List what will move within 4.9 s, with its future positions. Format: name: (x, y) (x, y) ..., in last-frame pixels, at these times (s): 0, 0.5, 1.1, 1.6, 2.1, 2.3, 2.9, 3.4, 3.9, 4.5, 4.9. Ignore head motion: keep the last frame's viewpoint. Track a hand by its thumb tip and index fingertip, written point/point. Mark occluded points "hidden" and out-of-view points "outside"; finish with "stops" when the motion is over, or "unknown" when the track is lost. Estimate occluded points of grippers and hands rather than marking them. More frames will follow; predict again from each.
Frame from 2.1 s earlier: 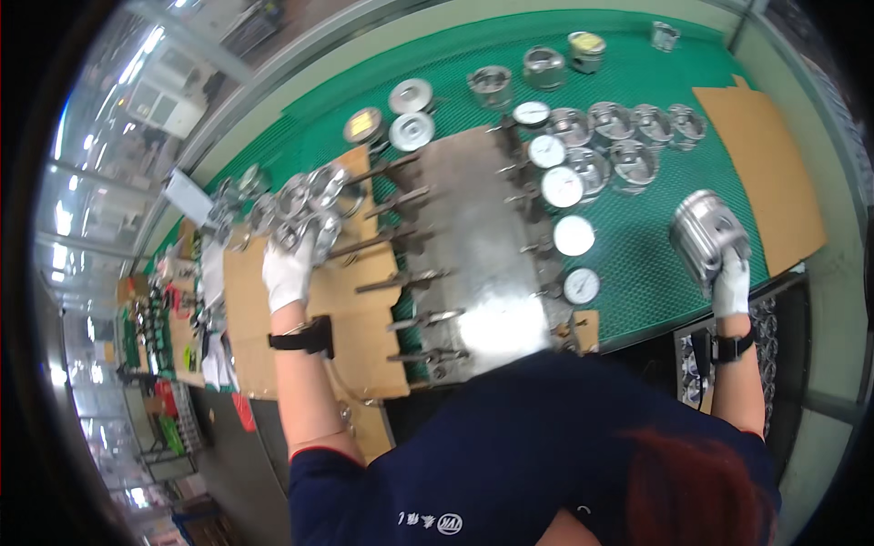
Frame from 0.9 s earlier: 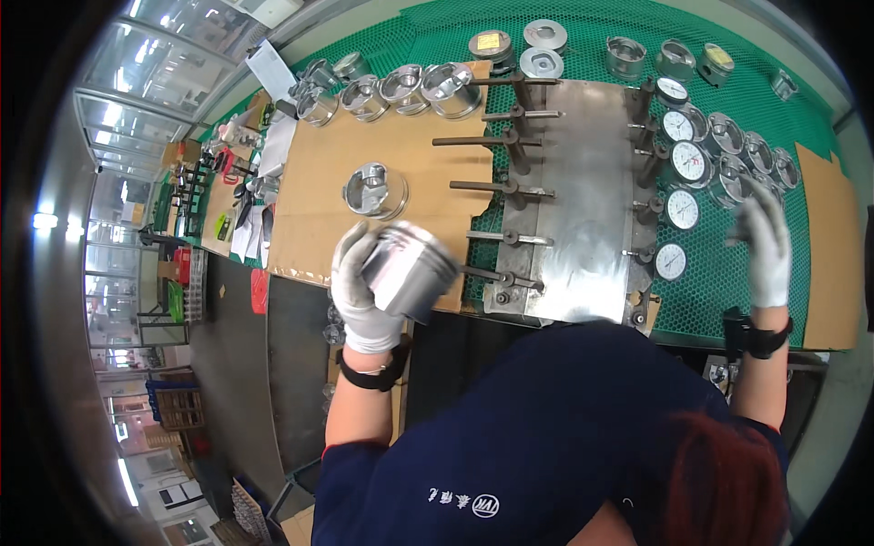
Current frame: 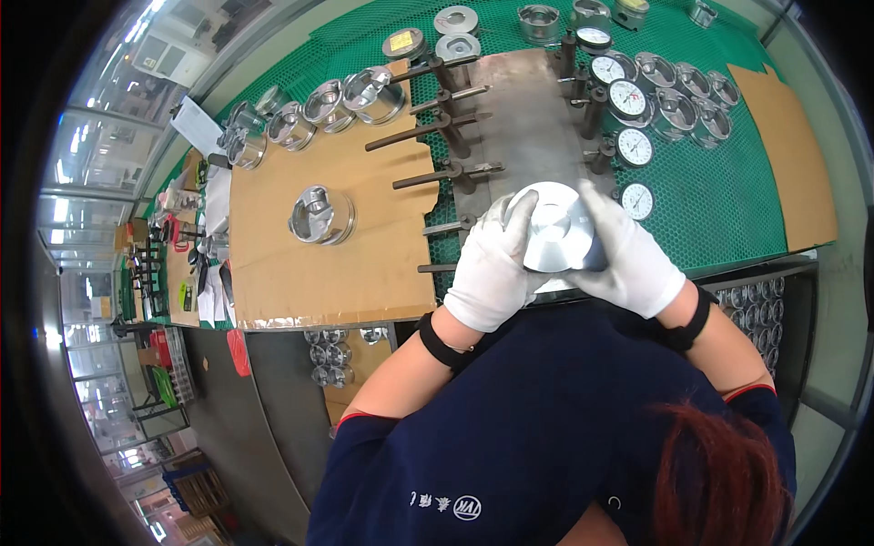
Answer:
silver piston: (553, 228) (557, 202) (555, 199) (675, 235) (746, 176) (736, 149) (742, 131) stops
silver piston: (321, 216) (321, 216) (321, 216) (321, 216) (321, 209) (317, 220) (384, 279) (557, 244) (557, 221) (554, 198) (551, 201)
left hand: (554, 263)/(536, 193) (559, 241)/(541, 165) (554, 236)/(536, 162) (574, 252)/(582, 183) (342, 216)/(321, 209) (335, 225)/(316, 224) (350, 258)/(367, 257) (515, 277)/(508, 225) (554, 259)/(543, 185) (553, 237)/(545, 162) (551, 232)/(538, 169)
right hand: (572, 271)/(582, 184) (579, 276)/(586, 224) (578, 270)/(587, 220) (694, 232)/(667, 217) (750, 178)/(739, 184) (741, 148)/(733, 156) (722, 162)/(709, 141) (565, 289)/(559, 189) (589, 274)/(590, 222) (579, 272)/(587, 220) (579, 279)/(589, 219)

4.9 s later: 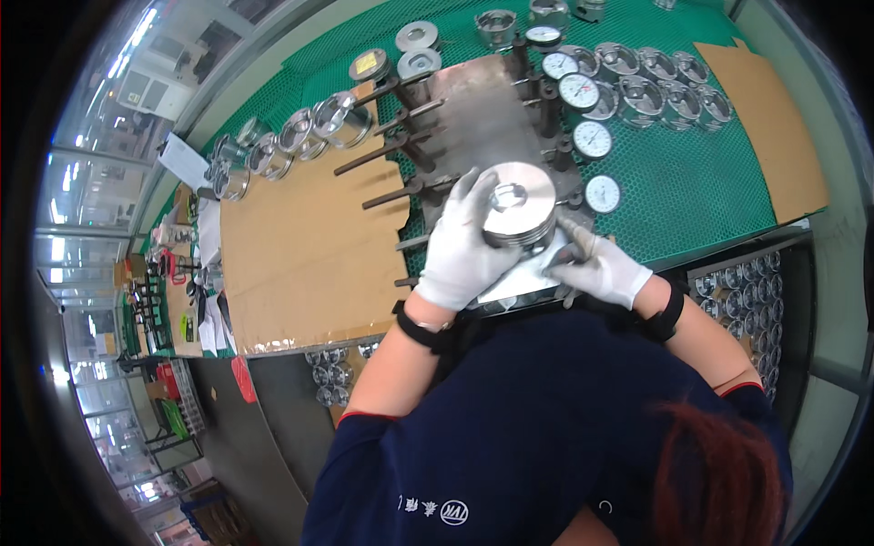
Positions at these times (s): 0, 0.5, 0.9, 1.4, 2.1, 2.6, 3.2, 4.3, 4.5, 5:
silver piston: (513, 205) (733, 179) (726, 152) (722, 159) hidden hidden hidden hidden hidden hidden
bunch of three silver pistons: hidden hidden hidden hidden (371, 468) (371, 468) (379, 462) (385, 461) stops
left hand: (515, 235)/(492, 176) (567, 256)/(575, 231) (512, 313)/(514, 298) (466, 420)/(461, 403) (392, 494)/(397, 488) (388, 488)/(393, 490) (375, 449)/(385, 466) (389, 450)/(389, 464) stops
right hand: (550, 278)/(558, 218) (750, 181)/(741, 168) (736, 146)/(729, 152) (736, 139)/(738, 116) (296, 416)/(294, 408) (326, 397)/(325, 387) (346, 382)/(332, 387) (351, 379)/(334, 384) stops

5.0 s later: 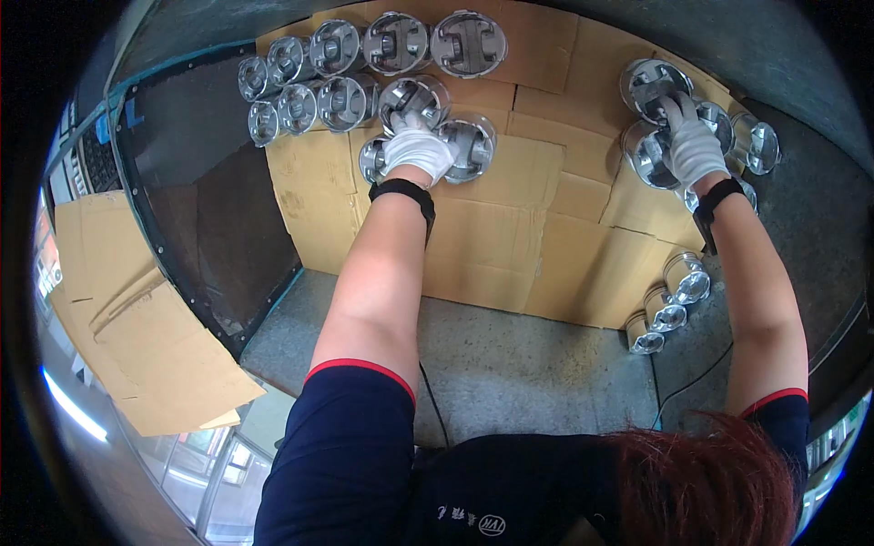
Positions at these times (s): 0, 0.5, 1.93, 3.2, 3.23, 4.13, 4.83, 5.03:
bunch of three silver pistons: (426, 134) (429, 142) outside hidden hidden hidden hidden hidden
bunch of three silver pistons: (672, 123) (657, 180) (756, 521) hidden hidden hidden hidden hidden
bunch of three silver pistons: (272, 104) (272, 104) (272, 104) (272, 104) (272, 104) (273, 104) (286, 99) (289, 96)
bunch of three silver pistons: (359, 66) (359, 66) (359, 66) (359, 66) (359, 66) (381, 57) (398, 81) (402, 81)
left hand: (450, 143)/(405, 106) (454, 151)/(418, 113) outside (346, 386)/(324, 344) (332, 371)/(312, 329) (292, 101)/(276, 76) (299, 94)/(280, 86) (318, 96)/(276, 68)
right hand: (677, 141)/(664, 99) (642, 211)/(652, 160) (755, 512)/(770, 503) unknown

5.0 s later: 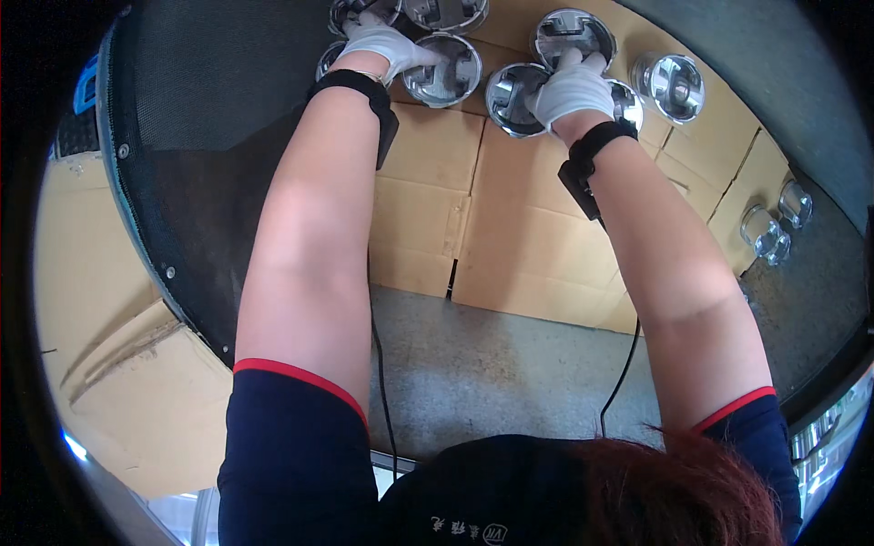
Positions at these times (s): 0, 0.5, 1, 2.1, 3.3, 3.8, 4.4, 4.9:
bunch of three silver pistons: (393, 52) (388, 48) (348, 168) (725, 530) hidden hidden hidden hidden
bunch of three silver pistons: (565, 82) (601, 154) (648, 375) (741, 484) hidden hidden hidden hidden
silver piston: (445, 10) (445, 10) (445, 10) (445, 10) (445, 10) (445, 10) outside (580, 39)
left hand: (433, 63)/(367, 12) (404, 59)/(357, 18) (385, 158)/(356, 105) (715, 526)/(738, 515) (677, 450)/(697, 430) (523, 217)/(505, 181) outside (626, 41)/(586, 35)
right hand: (547, 93)/(573, 61) (596, 186)/(626, 125) (631, 389)/(673, 352) (736, 488)/(742, 483) (710, 482)/(735, 485) (720, 461)/(739, 471) (716, 483)/(727, 484) (708, 496)/(724, 494)

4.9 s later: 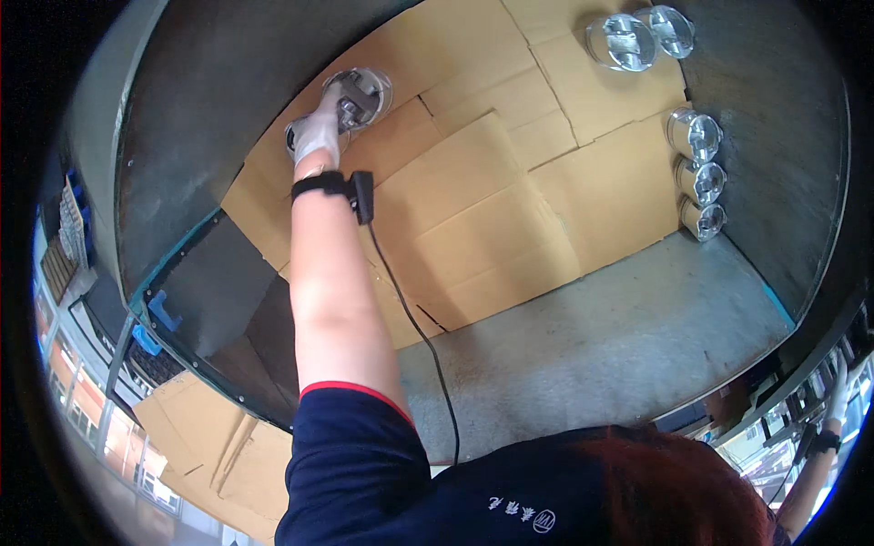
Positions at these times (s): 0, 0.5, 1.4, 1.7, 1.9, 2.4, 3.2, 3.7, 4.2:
silver piston: (309, 136) (422, 102) (551, 73) (525, 147) (470, 265) (460, 525) hidden hidden hidden
silver piston: (356, 98) (511, 125) (626, 116) (614, 184) (568, 291) (562, 540) (815, 421) (820, 441) (789, 486)
silver piston: (621, 42) (621, 42) (601, 46) (578, 108) (520, 211) (492, 523) (839, 399) (845, 393) (845, 393)
left hand: (324, 100)/(320, 118) (473, 114)/(438, 86) (596, 96)/(585, 40) (582, 165)/(567, 106) (518, 263)/(507, 205) (503, 508)/(471, 496) (832, 405)/(840, 391) (832, 409)/(844, 409) (787, 473)/(813, 469)
right hand: (845, 362)/(860, 347) (831, 372)/(851, 356) (824, 354)/(857, 338) (826, 332)/(862, 332) (827, 321)/(864, 321) (798, 397)/(827, 379) (689, 443)/(694, 434) (738, 444)/(747, 435) (767, 486)/(805, 459)

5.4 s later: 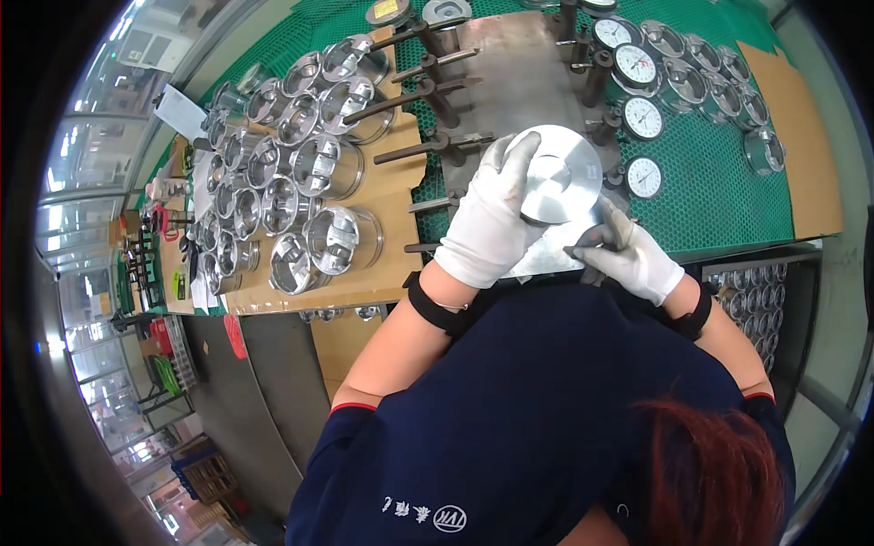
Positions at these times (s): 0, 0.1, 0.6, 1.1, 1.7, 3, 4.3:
silver piston: (553, 175) (556, 174) (556, 172) (557, 174) (743, 165) (738, 152) (738, 152)
silver piston: (341, 240) (341, 240) (341, 240) (341, 240) (347, 231) (551, 227) (554, 172)
left hand: (553, 220)/(538, 136) (554, 218)/(539, 136) (548, 214)/(538, 136) (549, 213)/(536, 142) (371, 225)/(328, 194) (499, 252)/(496, 216) (555, 212)/(540, 136)
right hand: (582, 258)/(589, 195) (583, 258)/(589, 194) (582, 256)/(591, 192) (580, 260)/(588, 195) (762, 165)/(751, 155) (557, 284)/(564, 165) (581, 249)/(593, 190)

